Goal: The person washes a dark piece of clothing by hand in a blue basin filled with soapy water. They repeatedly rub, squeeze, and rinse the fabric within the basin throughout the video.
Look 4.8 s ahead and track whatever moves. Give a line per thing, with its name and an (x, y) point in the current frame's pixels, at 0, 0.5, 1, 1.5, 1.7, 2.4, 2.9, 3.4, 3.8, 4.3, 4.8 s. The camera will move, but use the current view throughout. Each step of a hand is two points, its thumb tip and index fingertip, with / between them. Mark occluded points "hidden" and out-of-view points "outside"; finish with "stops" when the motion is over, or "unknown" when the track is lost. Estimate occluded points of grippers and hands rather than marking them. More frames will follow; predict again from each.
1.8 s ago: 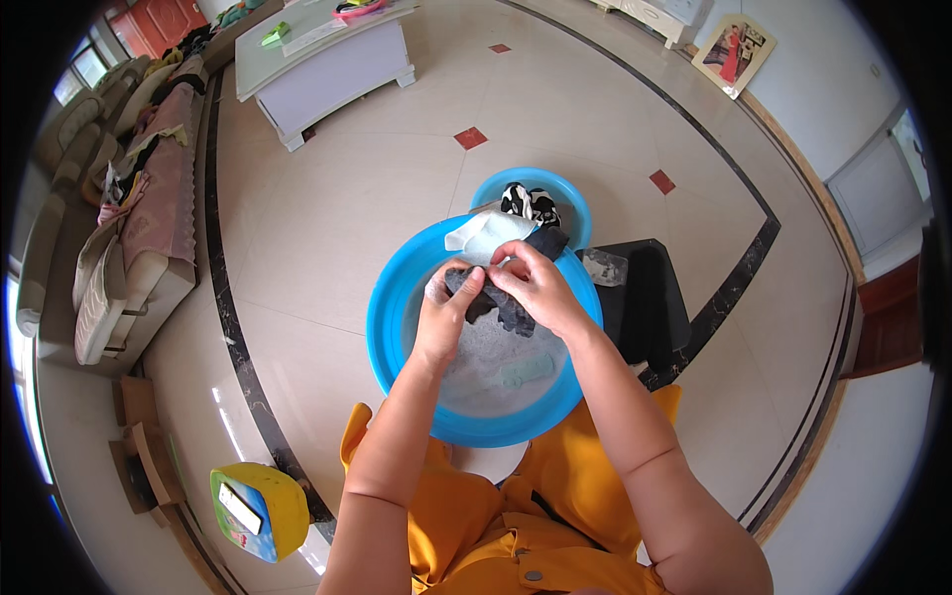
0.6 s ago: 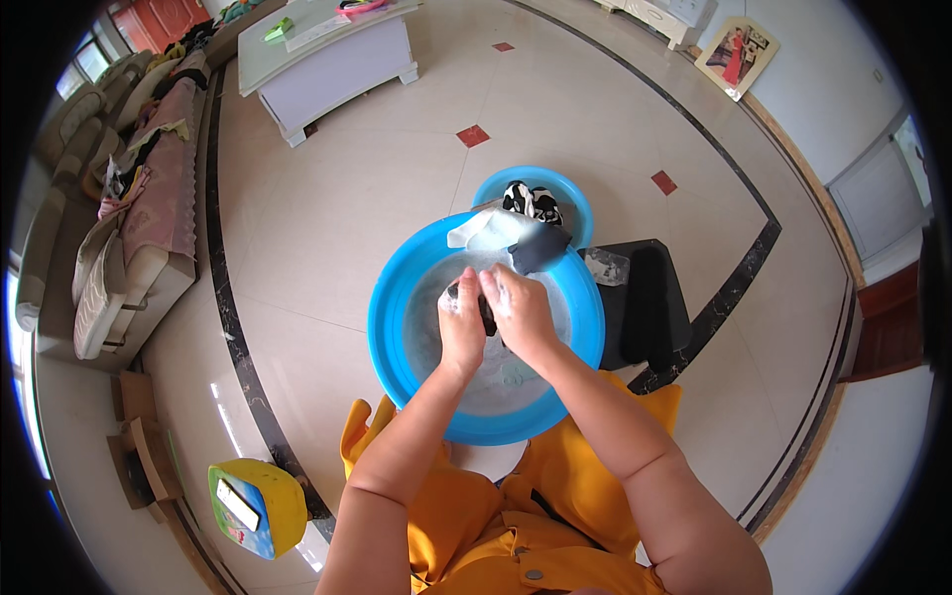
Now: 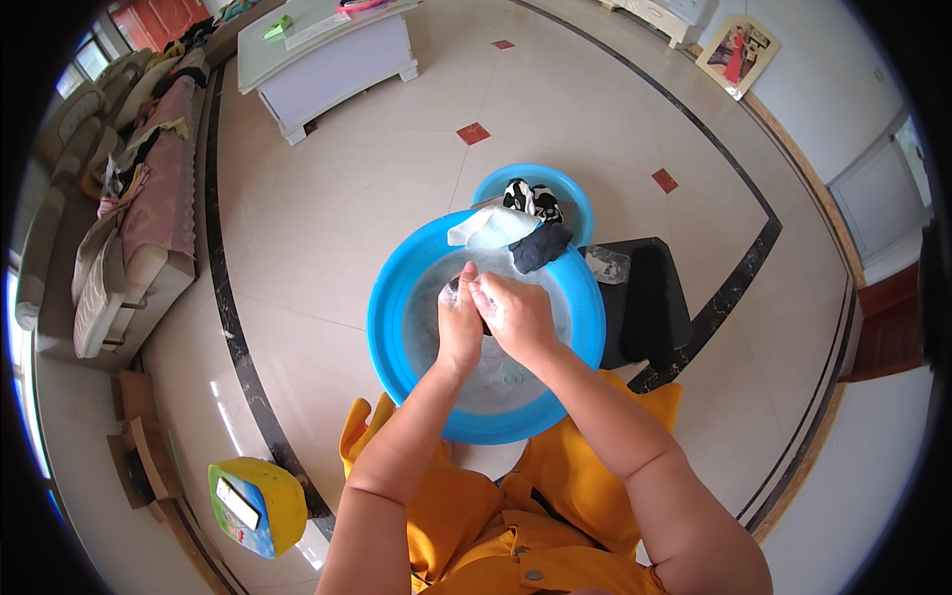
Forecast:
dark grey sock: (479, 308) (509, 301) (458, 261) (471, 269) (465, 275) (477, 297) (471, 292) (498, 292) (466, 273) (476, 287) (490, 289)
left hand: (468, 267)/(486, 277) (502, 275)/(508, 271) (454, 256)/(460, 247) (428, 255)/(435, 248) (423, 256)/(430, 247) (459, 271)/(476, 272) (455, 269)/(471, 274) (476, 268)/(489, 266) (420, 253)/(432, 244) (444, 245)/(465, 236) (440, 249)/(455, 245)
right hand: (473, 289)/(489, 297) (517, 243)/(511, 268) (487, 270)/(498, 268) (508, 253)/(509, 253) (496, 265)/(498, 265) (469, 292)/(487, 290) (461, 310)/(478, 319) (509, 258)/(511, 274) (513, 273)/(522, 269) (501, 296)/(493, 288) (528, 266)/(524, 265)

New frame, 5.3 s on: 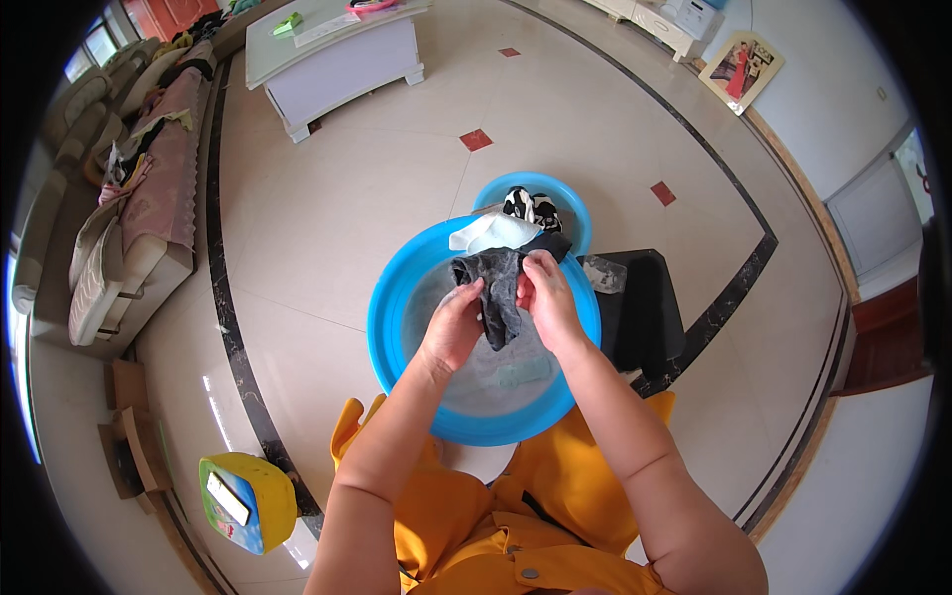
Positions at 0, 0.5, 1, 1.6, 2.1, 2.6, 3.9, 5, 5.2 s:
dark grey sock: (495, 287) (489, 281) (498, 281) (496, 305) (497, 324) (480, 303) (491, 290) (479, 303) (484, 315)
left hand: (470, 276)/(496, 271) (474, 280)/(483, 266) (466, 266)/(467, 270) (457, 270)/(463, 278) (470, 283)/(492, 298) (468, 274)/(483, 290) (483, 298)/(466, 267) (444, 273)/(470, 290) (462, 279)/(484, 290)
right hand: (526, 261)/(524, 263) (501, 276)/(511, 265) (527, 258)/(530, 249) (509, 273)/(512, 270) (489, 286)/(500, 294) (463, 318)/(477, 324) (506, 269)/(503, 266) (461, 311)/(472, 304) (477, 293)/(485, 283)

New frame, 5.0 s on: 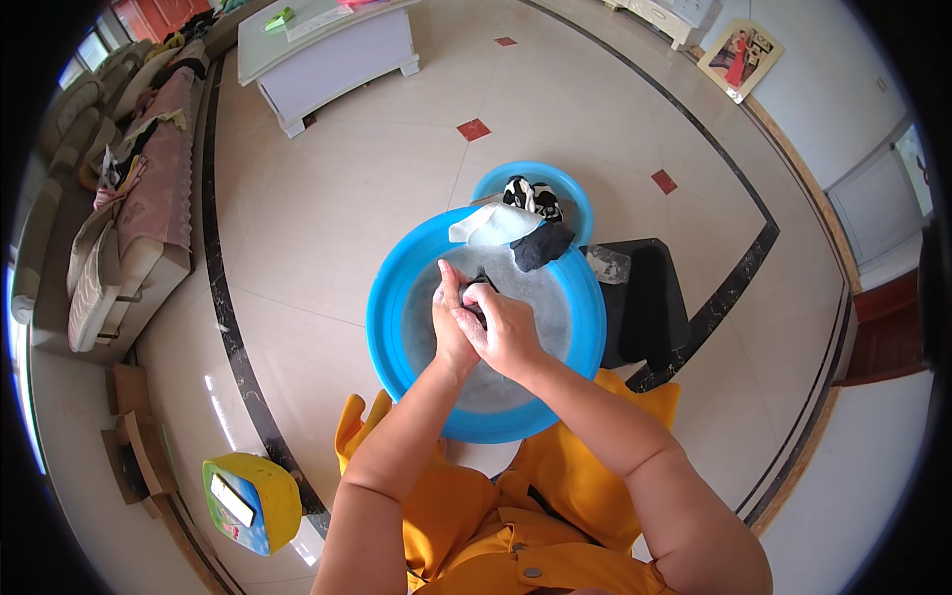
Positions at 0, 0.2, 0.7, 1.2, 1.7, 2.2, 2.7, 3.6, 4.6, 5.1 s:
dark grey sock: (478, 297) (484, 310) (473, 310) (508, 310) (512, 303) (490, 298) (483, 316) (496, 323) (474, 287) (492, 319)
left hand: (441, 267)/(468, 284) (459, 273)/(483, 283) (458, 270)/(475, 284) (485, 275)/(505, 296) (506, 277)/(501, 280) (460, 254)/(483, 265) (464, 266)/(482, 279) (469, 271)/(494, 285) (423, 256)/(446, 268) (462, 271)/(489, 291)
right hand: (460, 306)/(471, 299) (475, 287)/(483, 277) (468, 300)/(470, 290) (504, 257)/(508, 250) (505, 246)/(513, 249) (491, 259)/(500, 264) (467, 291)/(491, 302) (482, 272)/(498, 288) (480, 266)/(489, 268) (479, 271)/(494, 286)

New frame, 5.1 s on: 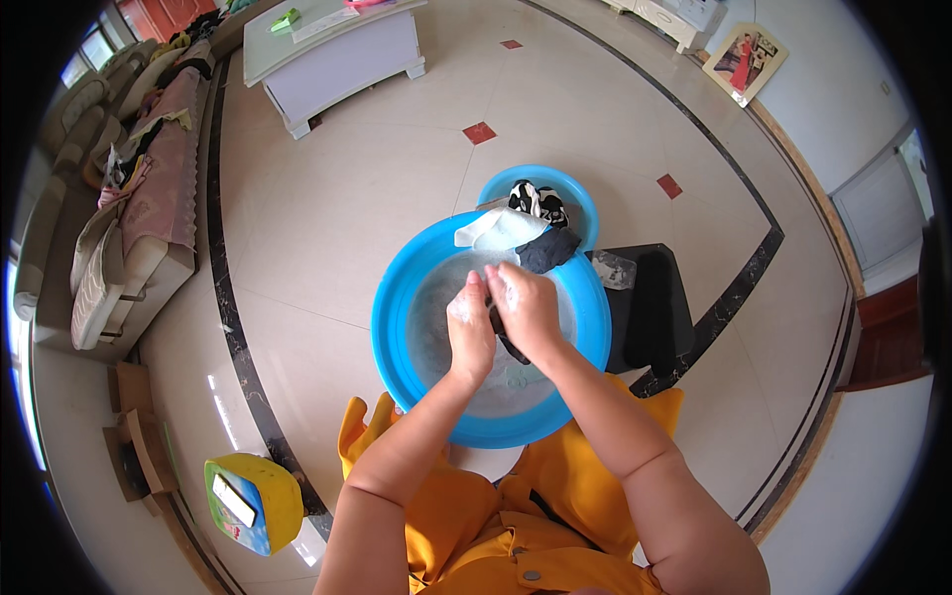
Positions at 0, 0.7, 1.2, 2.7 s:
dark grey sock: (500, 324) (478, 302) (493, 299) (496, 304)
left hand: (470, 275)/(497, 296) (460, 266)/(479, 292) (447, 262)/(465, 266) (462, 275)/(514, 279)
right hand: (487, 275)/(502, 291) (466, 302)/(487, 313) (502, 262)/(500, 266) (519, 263)/(510, 280)

